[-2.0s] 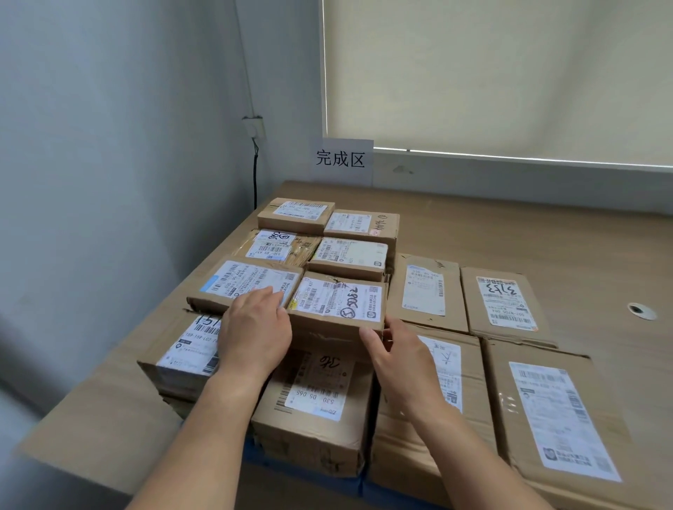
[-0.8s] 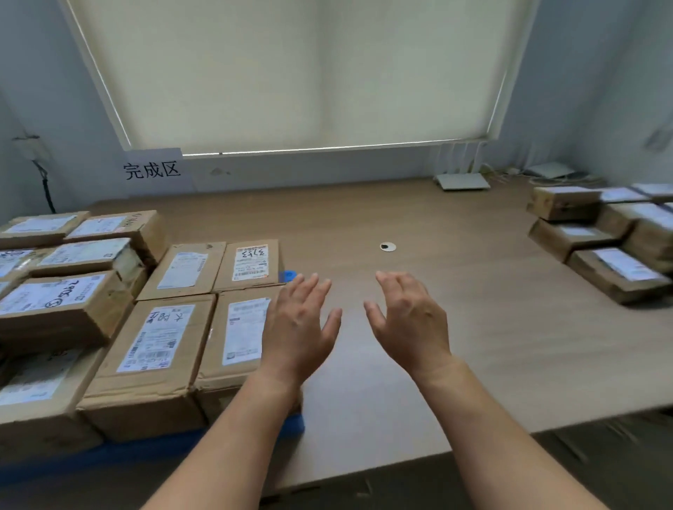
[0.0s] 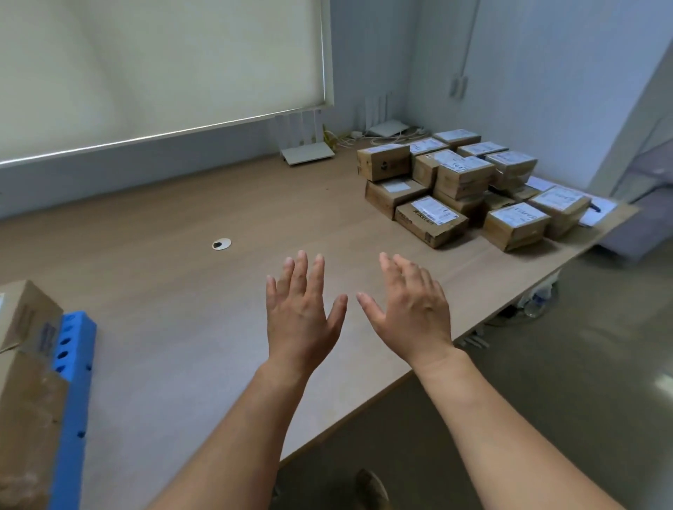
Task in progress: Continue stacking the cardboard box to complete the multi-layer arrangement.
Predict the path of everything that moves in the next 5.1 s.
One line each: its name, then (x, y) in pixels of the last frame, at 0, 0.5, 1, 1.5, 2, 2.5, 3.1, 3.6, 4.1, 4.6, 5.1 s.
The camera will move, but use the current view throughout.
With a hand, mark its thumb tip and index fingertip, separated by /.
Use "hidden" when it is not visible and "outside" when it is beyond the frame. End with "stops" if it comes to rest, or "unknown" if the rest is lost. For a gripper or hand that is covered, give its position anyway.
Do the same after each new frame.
cardboard box with black side logo, marked 0555: (384, 162) (384, 162) (384, 162) (384, 162) (384, 160) (381, 151) (375, 169) (344, 196) (258, 281) (97, 432) outside
left hand: (343, 288)/(316, 245) (388, 198)/(360, 179) (394, 172)/(375, 152) (397, 151)/(378, 138) (373, 146)/(366, 157) (376, 153)/(375, 144) (382, 179)/(379, 153) (355, 212)/(348, 179) (275, 316)/(227, 295) outside outside
right hand: (363, 299)/(388, 261) (398, 213)/(413, 191) (411, 180)/(418, 165) (415, 146)/(420, 134) (403, 140)/(408, 148) (404, 143)/(408, 142) (403, 170)/(396, 160) (379, 199)/(370, 179) (312, 278)/(294, 247) (182, 415)/(159, 358) outside

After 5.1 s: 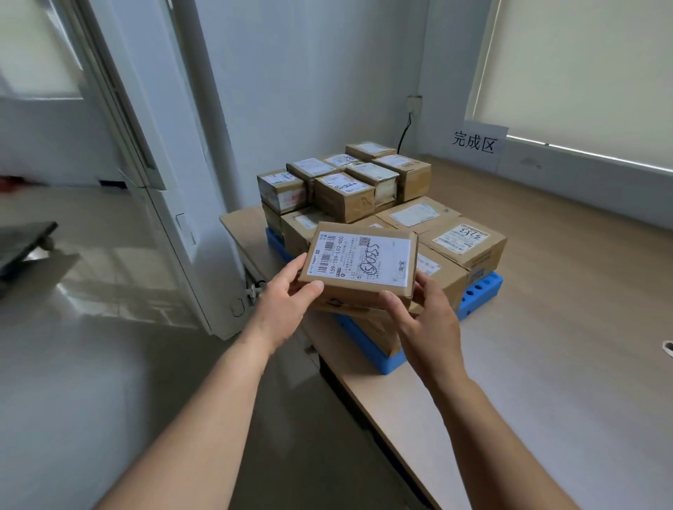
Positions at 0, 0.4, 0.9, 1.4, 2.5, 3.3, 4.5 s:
cardboard box with black side logo, marked 0555: (361, 266) (335, 232) (322, 212) (326, 215) (328, 207) stops
left hand: (321, 278)/(311, 248) (299, 230)/(294, 210) (283, 200)/(283, 190) (280, 192)/(286, 179) (284, 198)/(298, 191) (401, 345)/(421, 320) unknown
right hand: (382, 289)/(407, 264) (348, 243)/(371, 228) (314, 217)/(338, 208) (305, 210)/(326, 208) (319, 218)/(340, 210) (420, 380)/(448, 368) unknown

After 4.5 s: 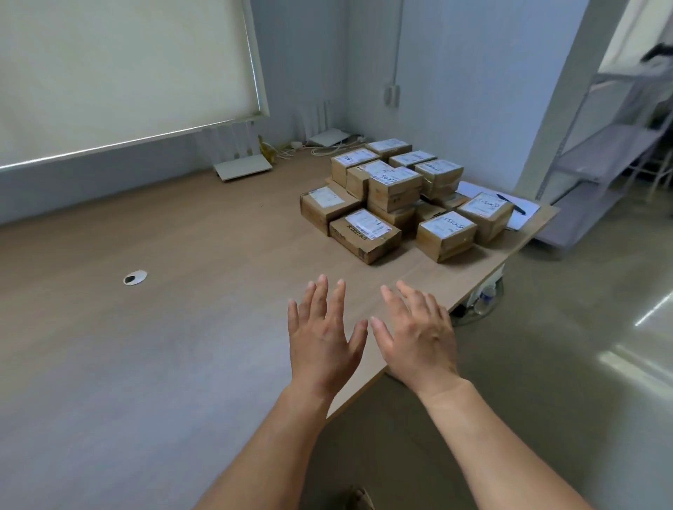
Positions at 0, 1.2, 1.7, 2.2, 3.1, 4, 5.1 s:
small cardboard box with large white label, marked 0555: (446, 234) (446, 234) (434, 245) (419, 248) (290, 278) (13, 449) outside
left hand: (362, 311)/(338, 270) (445, 230)/(419, 226) (439, 234)/(425, 229) (445, 241)/(419, 218) (338, 288)/(294, 261) outside outside
right hand: (376, 326)/(389, 294) (476, 222)/(480, 213) (468, 225)/(459, 227) (460, 237)/(452, 214) (359, 270)/(345, 227) (58, 490)/(13, 413) outside

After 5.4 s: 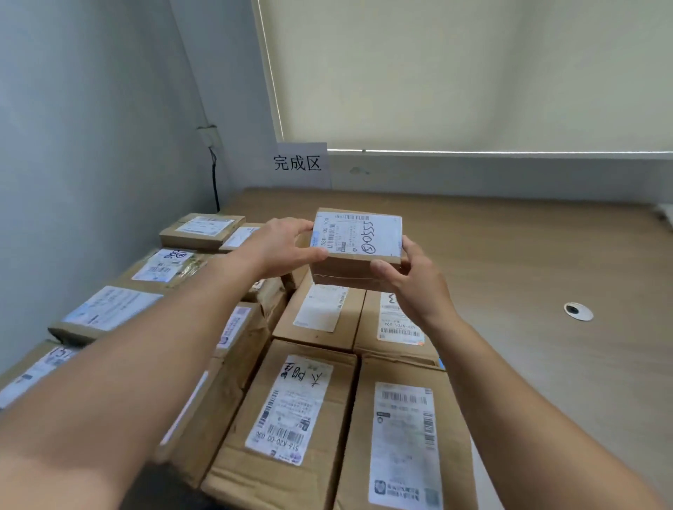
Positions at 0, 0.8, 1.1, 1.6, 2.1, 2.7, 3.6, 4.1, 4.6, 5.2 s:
small cardboard box with large white label, marked 0555: (356, 246) (334, 265) stops
left hand: (326, 248)/(320, 222) (299, 261)/(298, 258) (306, 257)/(311, 234) (376, 262)/(389, 226) outside/(650, 428) outside outside outside outside outside
right hand: (374, 261)/(393, 233) (344, 274)/(353, 258) (370, 274)/(394, 252) (441, 284)/(454, 257) outside outside outside outside outside outside

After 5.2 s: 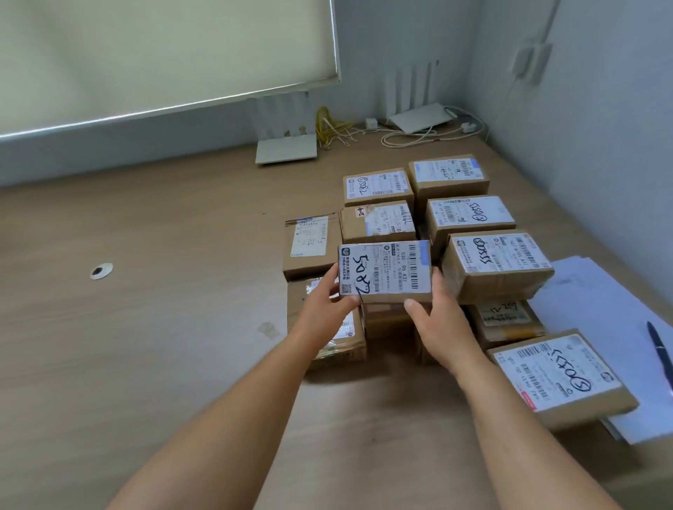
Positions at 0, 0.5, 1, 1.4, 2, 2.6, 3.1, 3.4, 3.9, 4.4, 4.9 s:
small cardboard box marked 5082: (385, 270) (307, 280) (187, 311) (11, 368) outside outside outside outside outside outside outside
left hand: (356, 298)/(348, 259) (273, 329)/(250, 279) (112, 394)/(77, 340) outside outside outside outside outside outside outside outside
right hand: (405, 298)/(424, 262) (323, 315)/(340, 268) (176, 364)/(188, 306) outside outside outside outside outside outside outside outside

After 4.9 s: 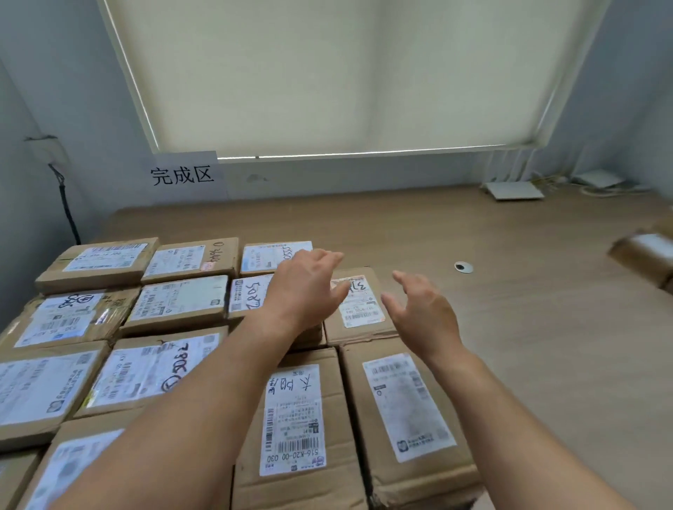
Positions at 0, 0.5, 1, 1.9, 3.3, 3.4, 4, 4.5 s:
left hand: (351, 277)/(342, 245) (495, 317)/(479, 278) outside outside outside outside outside outside
right hand: (384, 289)/(393, 266) (519, 337)/(532, 306) outside outside outside outside outside outside

